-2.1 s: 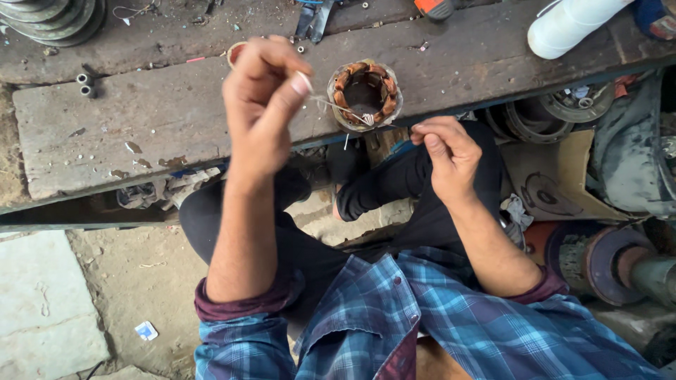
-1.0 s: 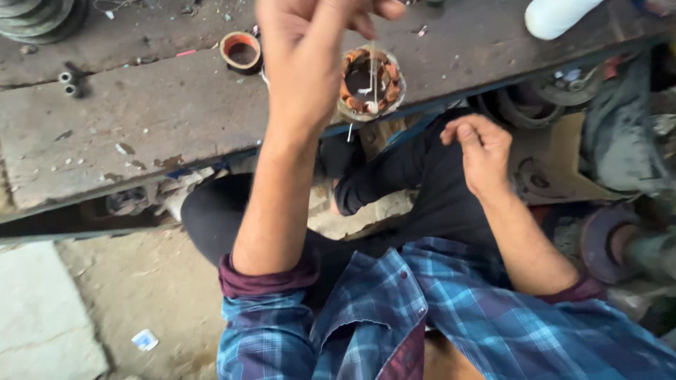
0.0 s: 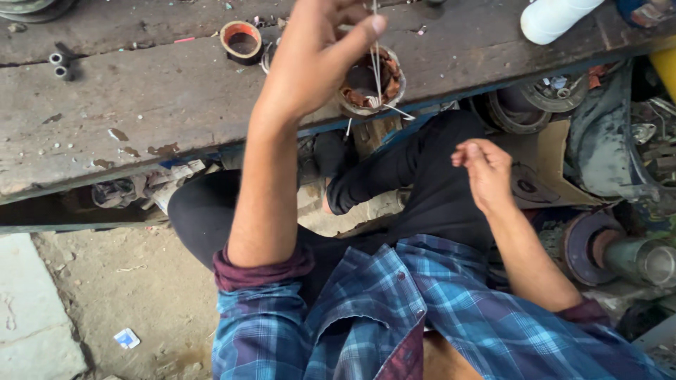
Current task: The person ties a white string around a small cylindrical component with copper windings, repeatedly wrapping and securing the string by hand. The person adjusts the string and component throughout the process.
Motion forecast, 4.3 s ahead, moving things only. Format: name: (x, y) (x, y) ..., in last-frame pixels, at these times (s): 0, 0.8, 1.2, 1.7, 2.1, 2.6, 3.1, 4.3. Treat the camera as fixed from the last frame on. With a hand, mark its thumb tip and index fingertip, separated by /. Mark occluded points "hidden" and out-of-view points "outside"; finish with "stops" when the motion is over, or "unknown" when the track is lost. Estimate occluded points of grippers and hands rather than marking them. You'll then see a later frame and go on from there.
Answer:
white string: (377, 65) (383, 113) (378, 123) (391, 128) (401, 130) (384, 128) stops
left hand: (382, 19)/outside (373, 98)/(377, 89) (364, 102)/(364, 87) (369, 103)/(373, 92) (367, 108)/(367, 97) (350, 103)/(341, 85) (360, 108)/(375, 92) (363, 121)/(366, 106)
right hand: (472, 145)/(462, 146) (463, 138)/(463, 130) (389, 143)/(387, 121) (400, 152)/(396, 162) (430, 152)/(427, 165) (425, 139)/(417, 166) (414, 147)/(405, 171) (422, 135)/(414, 164)

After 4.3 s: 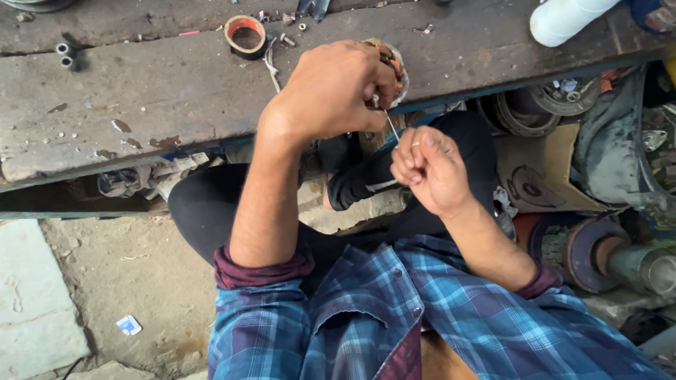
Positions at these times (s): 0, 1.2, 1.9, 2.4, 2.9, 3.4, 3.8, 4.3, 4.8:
small stator with copper windings: (392, 74) (391, 80) (391, 91) (391, 91) (391, 91) (391, 91) (391, 91) (391, 91) (373, 74)
white string: (393, 127) (393, 128) (453, 84) (434, 85) (388, 198) (434, 188) (467, 181) (423, 204) (427, 176)
thin copper wire needle: hidden hidden hidden hidden hidden (477, 69) (544, 176) (479, 100) (503, 126)
left hand: (374, 119)/(378, 103) (380, 103)/(386, 83) (416, 64)/(400, 63) (403, 34)/(388, 50) (445, 155)/(423, 135) (442, 129)/(429, 109) (365, 46)/(394, 64) (415, 103)/(413, 90) (381, 87)/(375, 45)
right hand: (433, 135)/(424, 164) (439, 144)/(430, 171) (539, 136)/(519, 163) (492, 152)/(482, 148) (434, 144)/(431, 135) (471, 82)/(480, 75) (465, 85)/(467, 81) (446, 92)/(454, 84) (406, 75)/(407, 68)

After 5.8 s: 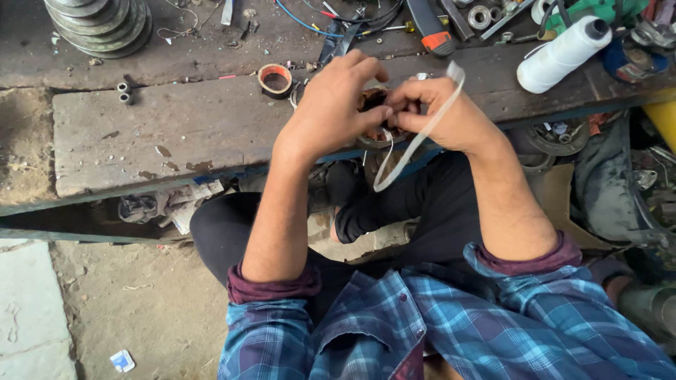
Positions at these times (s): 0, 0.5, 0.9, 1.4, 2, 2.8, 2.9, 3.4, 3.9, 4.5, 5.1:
small stator with copper windings: (377, 111) (375, 113) (380, 116) (388, 121) (385, 121) (381, 118) (400, 122) stops
white string: (407, 156) (424, 208) (450, 166) (425, 157) (424, 147) (406, 130) (387, 149) (417, 125) (425, 124) (423, 126) (424, 117)
thin copper wire needle: (469, 106) (450, 88) (434, 73) (426, 78) (428, 78) (421, 70) (411, 164) hidden hidden hidden hidden
left hand: (387, 114)/(382, 84) (385, 126)/(390, 114) (388, 120)/(388, 109) (381, 122)/(375, 114) (383, 124)/(377, 115) (395, 112)/(392, 108) (400, 109)/(394, 103) (417, 122)/(410, 115) (423, 123)/(427, 114) (429, 121)/(426, 111) (429, 112)/(426, 106)
right hand: (395, 120)/(387, 111) (392, 129)/(388, 119) (399, 131)/(399, 118) (394, 161)/(400, 146) (395, 149)/(399, 141) (406, 156)/(415, 155) (425, 165)/(431, 164) (468, 194)/(470, 193) (376, 196)/(381, 181) (381, 189)/(392, 175) (395, 177)/(395, 169)

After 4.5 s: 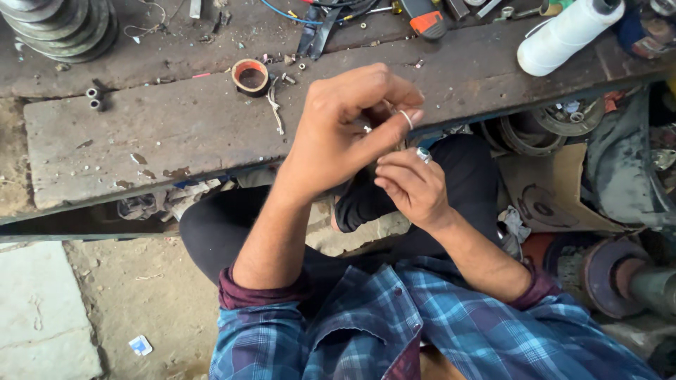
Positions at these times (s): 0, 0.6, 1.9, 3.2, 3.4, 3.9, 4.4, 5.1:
white string: (407, 118) (408, 107) (432, 151) (440, 191) (477, 153) (441, 176) (393, 176) (383, 174)
thin copper wire needle: hidden hidden (495, 180) (470, 225) (463, 238) (524, 293) (465, 280) (438, 269)
left hand: (413, 112)/(409, 101) (413, 101)/(410, 95) (364, 120)/(373, 108) (363, 147)/(375, 78) (364, 148)/(376, 79) (363, 145)/(377, 84) (363, 139)/(377, 83) (366, 140)/(364, 122)
right hand: (371, 179)/(381, 165) (387, 165)/(386, 157) (507, 170)/(508, 171) (539, 279)/(507, 285) (581, 254)/(530, 247) (612, 216)/(572, 240) (461, 180)/(456, 214) (429, 186)/(427, 218)

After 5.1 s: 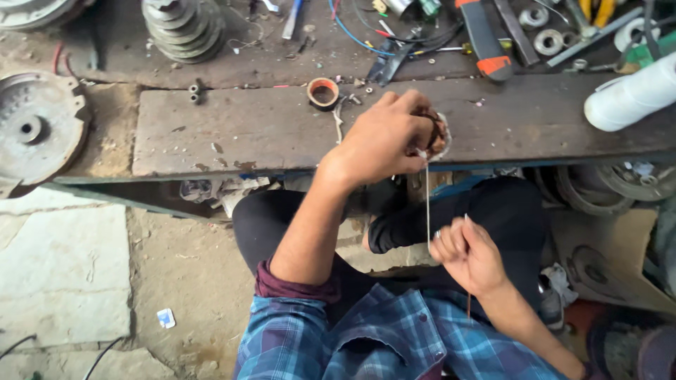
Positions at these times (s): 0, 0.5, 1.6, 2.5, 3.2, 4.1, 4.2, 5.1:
small stator with copper windings: (431, 135) (433, 128) (408, 138) (408, 138) (408, 138) (408, 138) (408, 138) (412, 134)
white string: (428, 201) (422, 206) (458, 206) hidden (397, 176) (447, 152) (414, 194) (461, 209)
thin copper wire needle: (469, 304) (465, 290) (452, 263) (483, 146) (473, 193) hidden hidden (531, 151)
left hand: (418, 165)/(420, 148) (417, 163)/(426, 136) (458, 174)/(456, 168) (458, 155)/(444, 146) (429, 105)/(420, 102) (412, 119)/(401, 90) (412, 133)/(403, 93) (407, 120)/(398, 108)
right hand: (472, 220)/(465, 251) (462, 231)/(460, 259) (476, 226)/(454, 192) (493, 148)/(491, 145) (488, 146)/(468, 138) (443, 123)/(450, 116) (440, 127)/(446, 121) (444, 128)/(452, 125)

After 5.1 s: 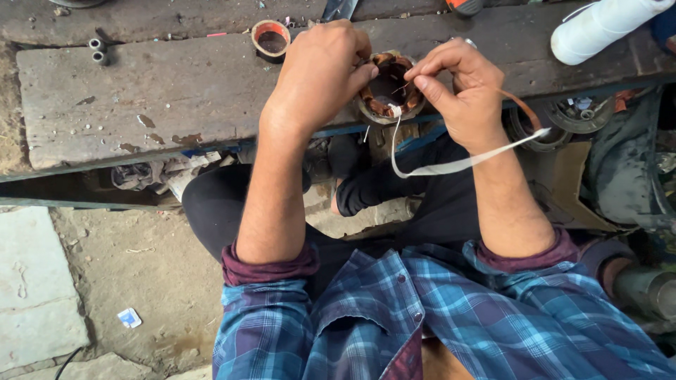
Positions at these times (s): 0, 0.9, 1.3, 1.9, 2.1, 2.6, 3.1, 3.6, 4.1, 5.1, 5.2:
small stator with copper windings: (390, 89) (391, 91) (389, 93) (393, 94) (396, 93) (403, 92) stops
white string: (438, 169) (457, 104) (442, 111) (448, 129) (455, 119) (421, 132) (445, 123) (410, 106) (411, 107) (440, 145) (441, 149)
thin copper wire needle: (512, 99) (405, 97) (399, 102) (442, 55) (460, 35) (444, 51) (436, 62) (426, 159) (458, 180) (499, 196) (496, 197)
left hand: (374, 70)/(362, 57) (374, 71)/(365, 60) (375, 71)/(365, 60) (401, 92)/(402, 78) (392, 84)/(388, 74) (392, 98)/(394, 87) (412, 98)/(406, 85) (420, 67)/(413, 54) (420, 63)/(418, 46) (403, 112)/(411, 95) (406, 118)/(404, 100)
right hand: (417, 78)/(426, 74) (409, 80)/(408, 68) (399, 92)/(392, 79) (398, 100)/(396, 86) (414, 107)/(418, 84) (405, 142)/(405, 126) (423, 150)/(427, 142) (460, 188)/(461, 184) (488, 203)/(484, 202) (517, 210)/(511, 210) (516, 210)/(509, 210)

